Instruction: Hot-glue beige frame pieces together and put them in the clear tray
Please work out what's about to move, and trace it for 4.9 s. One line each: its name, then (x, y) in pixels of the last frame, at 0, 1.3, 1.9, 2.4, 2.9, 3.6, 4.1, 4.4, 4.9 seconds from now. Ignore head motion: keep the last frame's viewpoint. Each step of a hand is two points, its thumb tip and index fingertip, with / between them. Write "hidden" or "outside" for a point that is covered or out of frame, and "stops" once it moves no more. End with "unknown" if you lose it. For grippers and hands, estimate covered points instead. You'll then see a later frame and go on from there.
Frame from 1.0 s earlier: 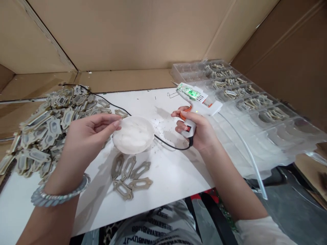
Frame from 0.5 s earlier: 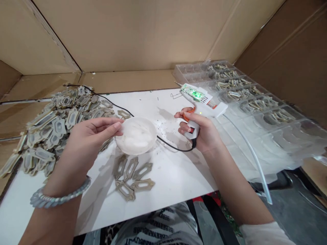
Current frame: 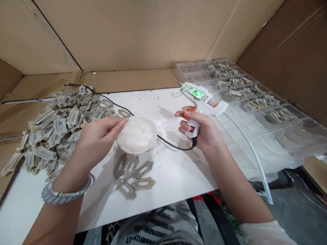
grey-beige frame piece: (121, 165) (123, 164) (123, 166) (123, 166) (123, 166) (124, 162) stops
left hand: (124, 123)/(128, 123) (123, 163)/(116, 166) (131, 139)/(132, 136) (136, 131)/(134, 139) (129, 136)/(125, 133) (127, 168)/(125, 166) (132, 166)/(130, 169) (131, 166)/(129, 171) (133, 167)/(127, 166)

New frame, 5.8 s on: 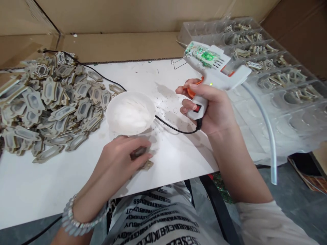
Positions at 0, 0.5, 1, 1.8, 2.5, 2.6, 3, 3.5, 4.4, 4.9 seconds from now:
grey-beige frame piece: hidden hidden hidden (129, 141) (129, 141) (129, 141) (129, 141) (129, 141) (125, 149) (126, 146)
left hand: (151, 151)/(151, 148) (142, 156)/(146, 145) (145, 152)/(149, 145) (140, 156)/(142, 153) (142, 147)/(143, 147) (140, 147)/(141, 146) (141, 150)/(142, 148) (140, 155)/(141, 153) (117, 157)/(120, 147) (122, 159)/(128, 153)
right hand: (183, 82)/(193, 88) (181, 82)/(193, 88) (187, 86)/(193, 88) (186, 83)/(193, 86) (185, 82)/(192, 87) (186, 83)/(192, 87) (186, 84)/(192, 87) (185, 84)/(192, 87) (185, 86)/(192, 88) (187, 87)/(192, 88)

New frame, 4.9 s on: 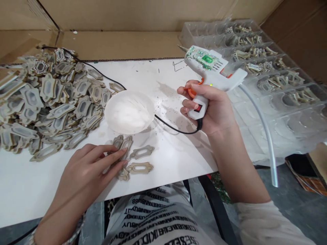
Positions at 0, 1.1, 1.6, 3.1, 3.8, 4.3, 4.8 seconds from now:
beige frame piece: (140, 168) (140, 168) (140, 168) (148, 171) (154, 170) stops
left hand: (122, 158)/(128, 152) (114, 155)/(123, 150) (123, 155)/(128, 149) (139, 167)/(134, 175) (149, 154)/(145, 160) (145, 154)/(144, 161) (148, 151)/(145, 161)

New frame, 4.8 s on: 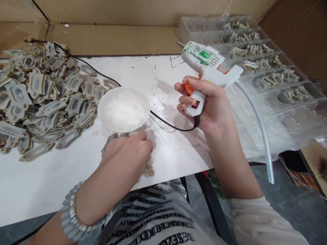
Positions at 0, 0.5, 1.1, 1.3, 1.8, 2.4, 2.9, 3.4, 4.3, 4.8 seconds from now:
beige frame piece: (149, 171) (148, 170) (147, 168) (147, 169) (145, 166) stops
grey-beige frame piece: (123, 136) (123, 136) (123, 136) (123, 136) (123, 136) (121, 144) (122, 144) (123, 145) stops
left hand: (144, 150)/(140, 159) (139, 161)/(143, 165) (137, 170)/(143, 172) (136, 169)/(144, 170) (134, 174)/(144, 171) (114, 154)/(111, 144) (108, 151)/(109, 140) (109, 148)/(112, 146) (104, 155)/(115, 151) (109, 162)/(122, 149)

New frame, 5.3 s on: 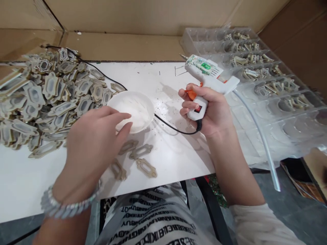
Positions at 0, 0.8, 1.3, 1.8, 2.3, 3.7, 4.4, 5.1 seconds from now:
white hot glue gun: (209, 76) (207, 78) (207, 79) (205, 79) (204, 80) (206, 79) (207, 79) (205, 75)
beige frame piece: (118, 170) (118, 170) (118, 170) (118, 170) (116, 171) (117, 171) (121, 176) (161, 117)
left hand: (125, 121)/(127, 119) (140, 111)/(136, 118) (131, 102)/(125, 112) (101, 161)/(107, 163) (103, 174)/(115, 172) (109, 169)/(111, 168) (113, 182)/(126, 166) (159, 122)/(164, 102)
right hand: (187, 87)/(191, 89) (187, 88)/(191, 90) (187, 88)/(191, 90) (181, 91)/(189, 91) (180, 93)/(188, 92) (183, 90)/(191, 91) (184, 88)/(191, 90) (184, 84)/(188, 90)

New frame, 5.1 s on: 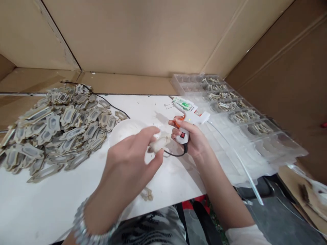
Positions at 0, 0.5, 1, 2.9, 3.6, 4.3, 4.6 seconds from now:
white hot glue gun: (189, 113) (191, 112) (186, 118) (181, 120) (180, 120) (181, 123) (179, 129)
beige frame piece: (160, 143) (166, 129) (161, 143) (160, 149) (158, 148) (127, 131) (122, 131)
left hand: (158, 147)/(162, 133) (169, 134)/(162, 123) (167, 146)/(158, 130) unknown
right hand: (175, 119)/(179, 121) (170, 125)/(175, 121) (161, 137)/(166, 129) (165, 142)/(166, 137) (157, 141)/(162, 136) (164, 135)/(168, 142) (163, 141)/(170, 147)

